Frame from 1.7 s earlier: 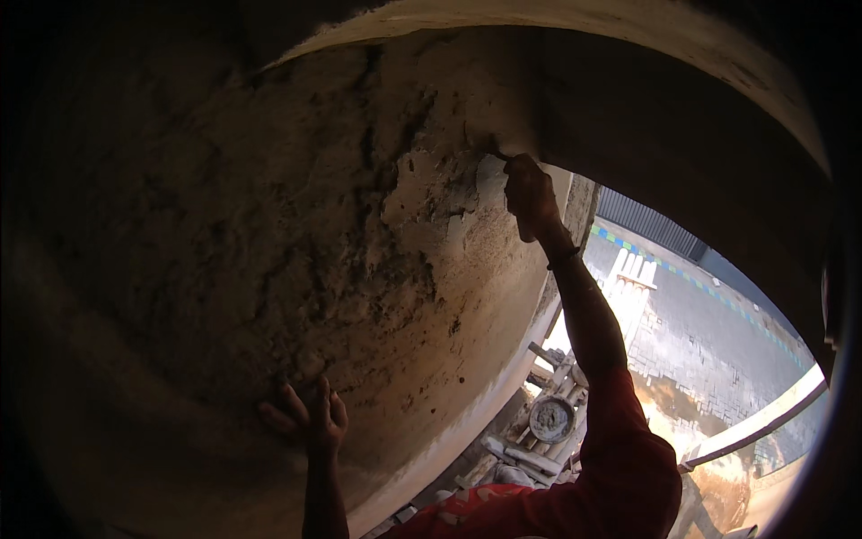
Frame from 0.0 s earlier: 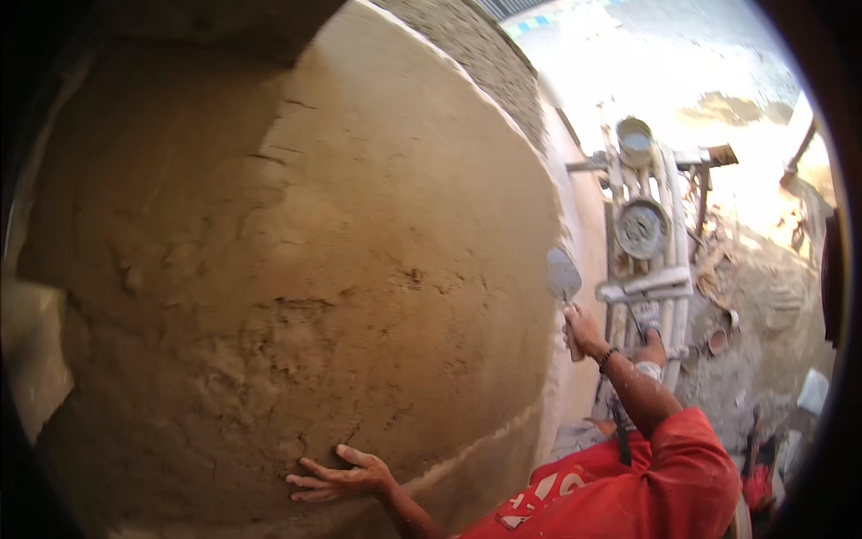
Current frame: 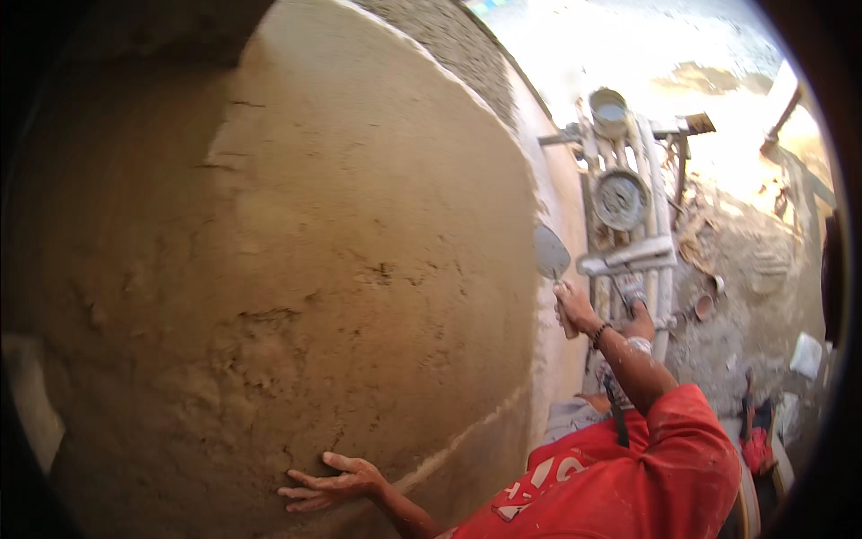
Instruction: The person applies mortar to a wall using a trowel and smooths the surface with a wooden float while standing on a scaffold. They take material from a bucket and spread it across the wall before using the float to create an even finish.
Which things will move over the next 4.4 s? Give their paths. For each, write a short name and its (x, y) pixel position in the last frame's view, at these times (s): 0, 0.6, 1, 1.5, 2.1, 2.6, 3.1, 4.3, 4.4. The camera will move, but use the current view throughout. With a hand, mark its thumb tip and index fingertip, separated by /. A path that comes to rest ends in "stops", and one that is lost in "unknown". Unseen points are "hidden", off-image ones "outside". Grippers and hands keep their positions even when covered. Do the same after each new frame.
steel trowel with wooden handle: (555, 269) (648, 191) (639, 200) (631, 202) (623, 204) (609, 86) (208, 147) (74, 284) (58, 286)
right hand: (558, 285)/(559, 289) (649, 205)/(655, 205) (634, 208)/(638, 208) (630, 211)/(632, 215) (626, 210)/(622, 212) (594, 116)/(565, 114) (220, 240)/(221, 210) (85, 303)/(95, 296) (78, 314)/(84, 300)

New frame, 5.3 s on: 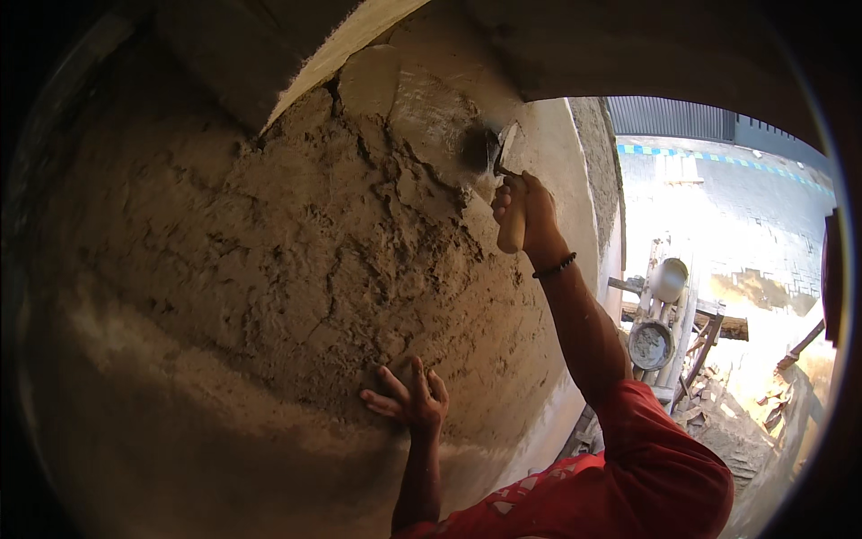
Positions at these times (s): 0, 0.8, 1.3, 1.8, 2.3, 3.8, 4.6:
steel trowel with wooden handle: (501, 164) (359, 75) (373, 99) (474, 218) (493, 120) (516, 210) (409, 139)
right hand: (517, 172)/(499, 179) (358, 73)/(351, 86) (383, 129)/(385, 121) (500, 232)/(499, 240) (511, 120)/(515, 131) (535, 222)/(538, 235) (427, 158)/(425, 161)

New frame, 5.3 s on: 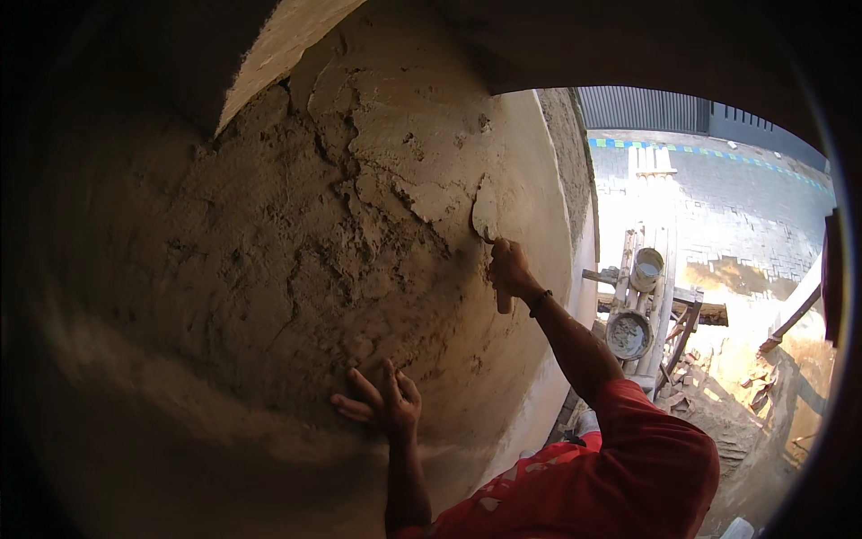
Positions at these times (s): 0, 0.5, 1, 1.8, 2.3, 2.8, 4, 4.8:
steel trowel with wooden handle: (486, 232) (374, 217) (506, 208) (341, 132) (413, 134) (376, 143) (399, 92) (479, 167)
left hand: (396, 376)/(382, 358) (389, 374)/(376, 359) (389, 379)/(372, 368) (396, 376)/(381, 364) (393, 375)/(378, 365) (389, 381)/(373, 375) (392, 382)/(376, 376) (393, 379)/(379, 366)
right hand: (494, 238)/(491, 253) (397, 232)/(397, 243) (512, 211)/(504, 223) (361, 154)/(361, 167) (426, 157)/(419, 168) (411, 156)/(407, 151) (424, 120)/(416, 102) (494, 171)/(487, 185)

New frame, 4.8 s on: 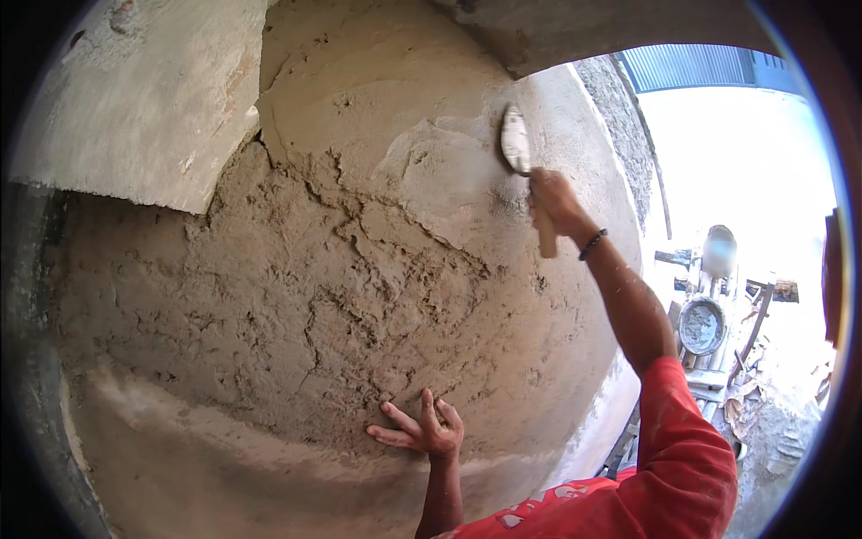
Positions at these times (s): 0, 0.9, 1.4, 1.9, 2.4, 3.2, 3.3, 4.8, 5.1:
steel trowel with wooden handle: (520, 164) (562, 277) (452, 294) (663, 393) (718, 339) (698, 344) (700, 343) (720, 161) (529, 141)
left hand: (440, 401)/(426, 389) (438, 400)/(422, 388) (437, 395)/(423, 383) (427, 407)/(392, 401) (409, 403)/(372, 392) (386, 404)/(361, 393) (384, 404)/(359, 394) (453, 401)/(423, 386) (452, 398)/(428, 382)
right hand: (537, 167)/(531, 184) (565, 279)/(558, 288) (482, 309)/(481, 321) (656, 405)/(658, 409) (717, 348)/(721, 354) (695, 348)/(695, 353) (696, 349)/(697, 354) (673, 171)/(688, 155) (512, 189)/(526, 161)

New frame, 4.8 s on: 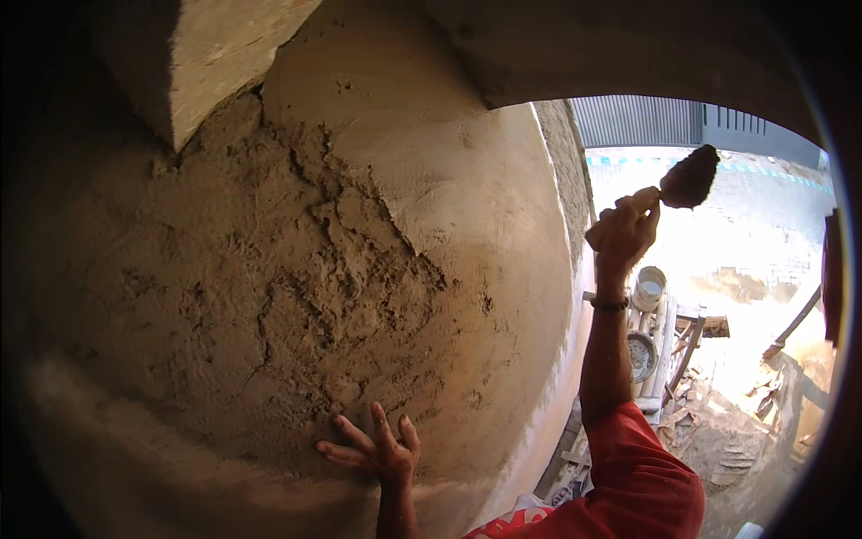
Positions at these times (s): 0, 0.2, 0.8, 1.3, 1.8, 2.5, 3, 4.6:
steel trowel with wooden handle: (671, 193) (498, 164) (531, 214) (458, 134) (377, 139) (474, 193) (490, 212) (494, 230)
left hand: (403, 419)/(372, 402) (401, 417)/(377, 398) (398, 417)/(376, 399) (396, 418)/(375, 401) (393, 418)/(373, 399) stops
right hand: (628, 200)/(641, 188) (476, 206)/(491, 183) (544, 219)/(527, 226) (466, 138)/(453, 148) (392, 140)/(382, 168) (493, 198)/(490, 222) (511, 224)/(511, 234) (508, 241)/(511, 263)

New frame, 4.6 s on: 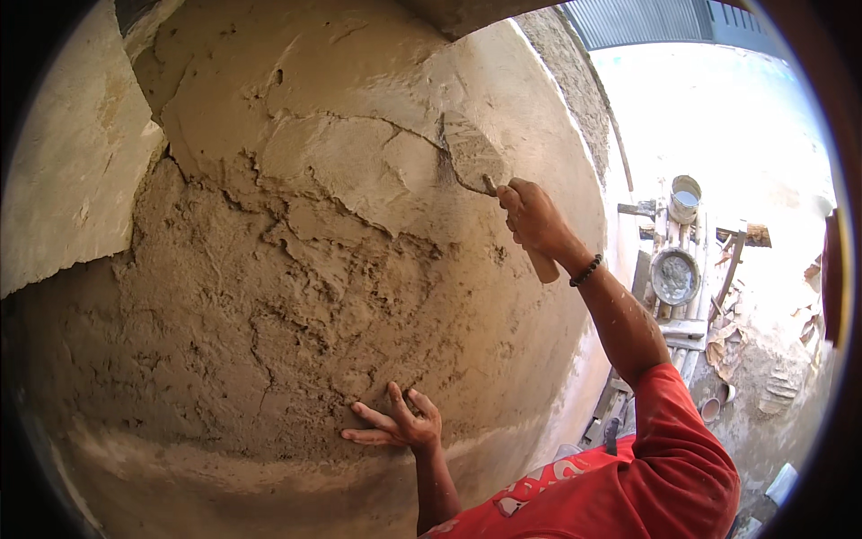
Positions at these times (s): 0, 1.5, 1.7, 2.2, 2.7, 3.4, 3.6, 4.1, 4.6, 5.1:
steel trowel with wooden handle: (485, 178) (486, 122) (444, 158) (455, 178) (363, 230) (424, 137) (443, 86) (478, 123) (298, 142) (261, 109)
right hand: (502, 188)/(512, 211) (501, 130)/(499, 152) (462, 173)/(461, 190) (465, 184)/(457, 202) (399, 239)/(409, 248) (451, 153)/(453, 166) (473, 90)/(480, 108) (488, 129)/(482, 143) (328, 155)/(336, 164) (298, 108)/(319, 118)

